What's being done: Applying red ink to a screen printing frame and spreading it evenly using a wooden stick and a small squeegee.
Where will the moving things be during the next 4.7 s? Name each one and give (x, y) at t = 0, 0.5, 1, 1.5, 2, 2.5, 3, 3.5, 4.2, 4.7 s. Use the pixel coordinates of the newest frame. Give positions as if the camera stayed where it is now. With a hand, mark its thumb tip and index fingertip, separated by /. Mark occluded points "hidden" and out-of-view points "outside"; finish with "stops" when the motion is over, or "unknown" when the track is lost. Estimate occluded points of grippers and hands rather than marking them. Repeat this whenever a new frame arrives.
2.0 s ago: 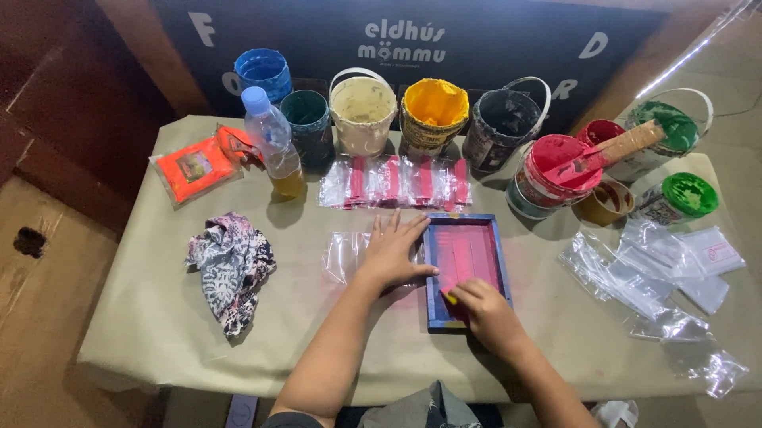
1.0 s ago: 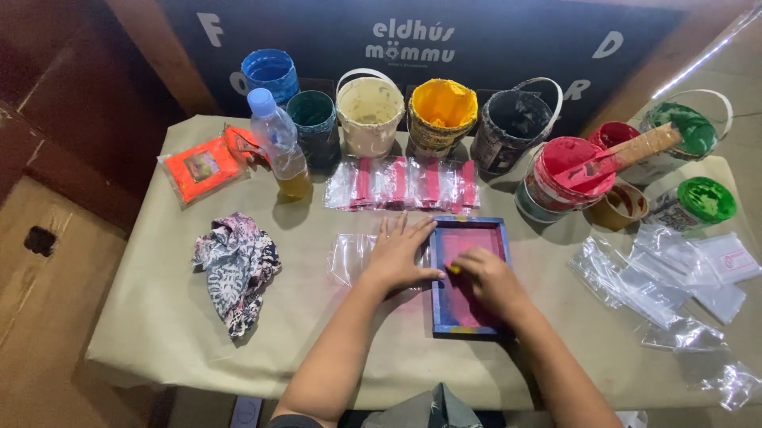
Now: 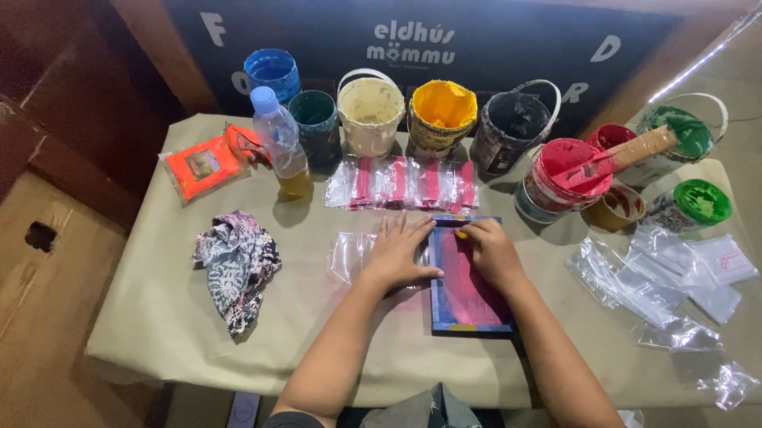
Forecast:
small yellow squeegee: (462, 234) (465, 296) (484, 235) (476, 256) (481, 305) (491, 251) (482, 246) (487, 302) (467, 270) (457, 268)
right hand: (471, 236)/(460, 231) (481, 300)/(463, 292) (493, 238)/(479, 232) (488, 259)/(473, 254) (490, 314)/(481, 295) (503, 259)/(490, 251) (493, 246)/(482, 244) (501, 314)/(490, 296) (469, 277)/(464, 273) (466, 272)/(456, 267)

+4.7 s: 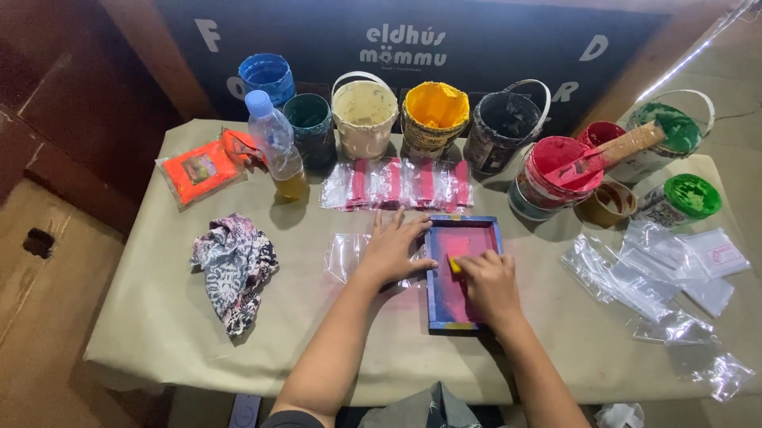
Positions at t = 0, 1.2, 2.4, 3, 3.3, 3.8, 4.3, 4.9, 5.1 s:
small yellow squeegee: (455, 265) (471, 272) (459, 261) (467, 289) (463, 236) (457, 290) (475, 270) (467, 256) (469, 287)
right hand: (464, 269)/(454, 264) (487, 274)/(470, 266) (473, 263)/(457, 257) (481, 295)/(463, 286) (477, 240)/(461, 230) (464, 294)/(452, 286) (485, 276)/(473, 267) (480, 259)/(464, 253) (485, 290)/(466, 280)

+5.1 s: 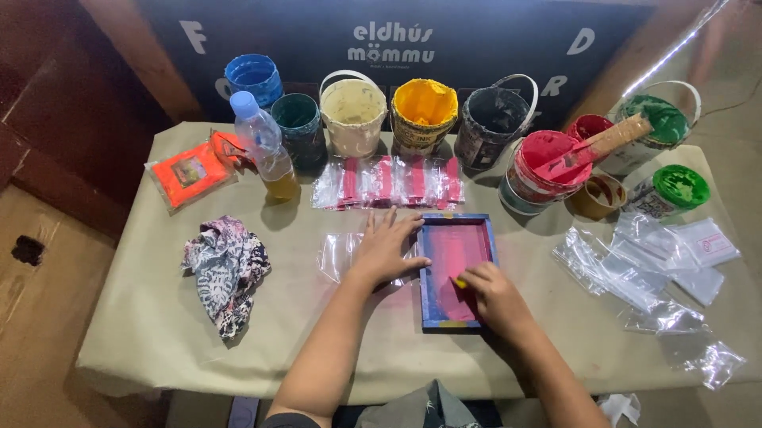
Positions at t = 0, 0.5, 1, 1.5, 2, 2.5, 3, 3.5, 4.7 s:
small yellow squeegee: (461, 283) (478, 275) (470, 234) (479, 306) (481, 330) (483, 318) stops
left hand: (432, 264)/(423, 221) (432, 265)/(424, 223) (433, 264)/(424, 221) (433, 266)/(424, 222) (433, 266)/(424, 222) (399, 252)/(394, 229) (377, 263)/(390, 250) (380, 256)/(391, 245) (383, 258)/(392, 244)
right hand: (477, 286)/(457, 277) (490, 281)/(474, 271) (478, 243)/(466, 233) (491, 309)/(476, 294) (483, 334)/(477, 313) (490, 265)/(494, 244) (491, 267)/(493, 251) (496, 265)/(498, 250) (499, 261)/(500, 246)

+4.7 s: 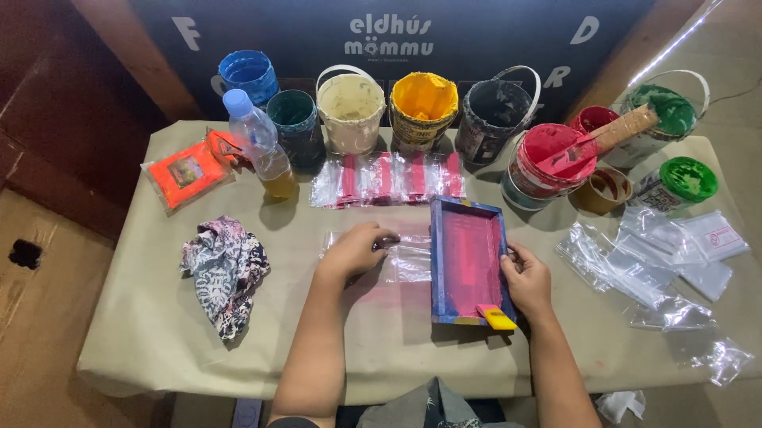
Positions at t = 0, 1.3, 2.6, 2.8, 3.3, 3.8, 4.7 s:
blue screen printing frame: (472, 262) (442, 255) (408, 258) (408, 258) (406, 256) (418, 261) (419, 271)
left hand: (385, 254)/(394, 240) (396, 228)/(390, 228) (379, 236)/(368, 232) (380, 237)/(369, 232) (378, 236)/(366, 231) (385, 240)/(375, 236) (391, 244)/(378, 247)
right hand: (503, 257)/(504, 241) (473, 245)/(478, 225) (474, 239)/(472, 235) (473, 240)/(471, 235) (475, 238)/(471, 234) (474, 224)/(468, 217) (468, 225)/(453, 212)

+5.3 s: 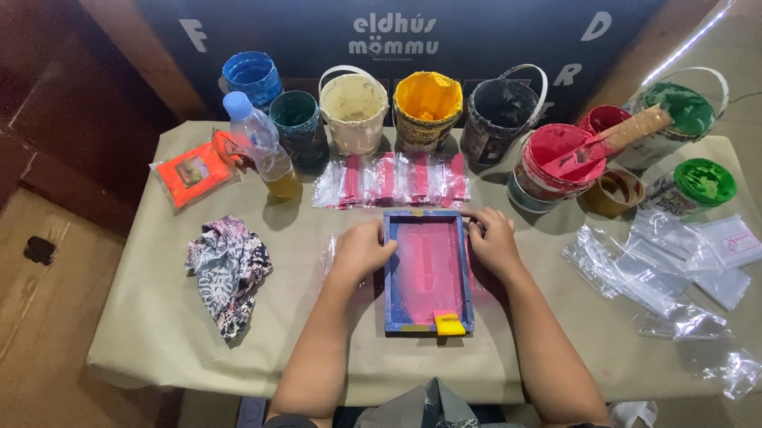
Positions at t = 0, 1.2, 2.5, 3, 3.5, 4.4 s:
small yellow squeegee: (449, 325) (449, 325) (449, 325) (449, 325) (407, 321) (390, 238)
left hand: (394, 245)/(381, 248) (394, 245)/(382, 249) (394, 241)/(382, 246) (386, 234)/(376, 228) (388, 284)/(389, 213) (392, 288)/(391, 216)
right hand: (470, 224)/(459, 213) (474, 228)/(459, 217) (475, 230)/(460, 215) (476, 221)/(466, 210) (450, 340)/(436, 315) (434, 236)/(425, 226)

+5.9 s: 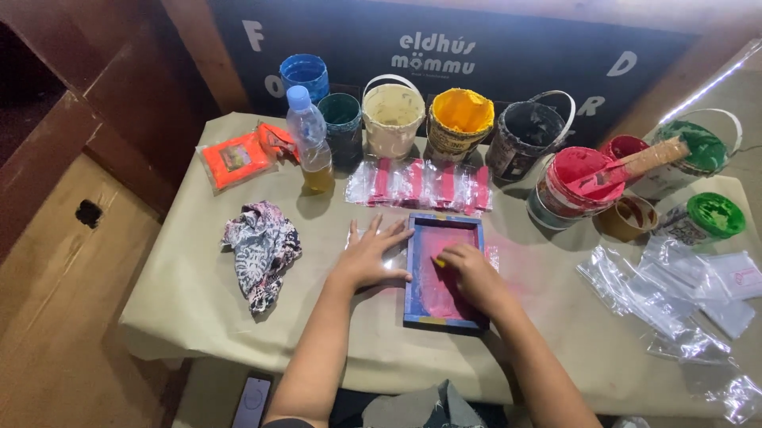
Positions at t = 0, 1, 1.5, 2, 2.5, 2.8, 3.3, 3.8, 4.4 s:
small yellow squeegee: (439, 262) (456, 247) (457, 294) (458, 293) (462, 234) (464, 287) (431, 296) (445, 245) (468, 245)
right hand: (451, 264)/(436, 257) (461, 251)/(454, 248) (471, 301)/(456, 292) (471, 298)/(456, 290) (469, 237)/(463, 234) (475, 296)/(464, 287) (432, 303)/(429, 300) (453, 252)/(444, 243) (476, 253)/(467, 246)

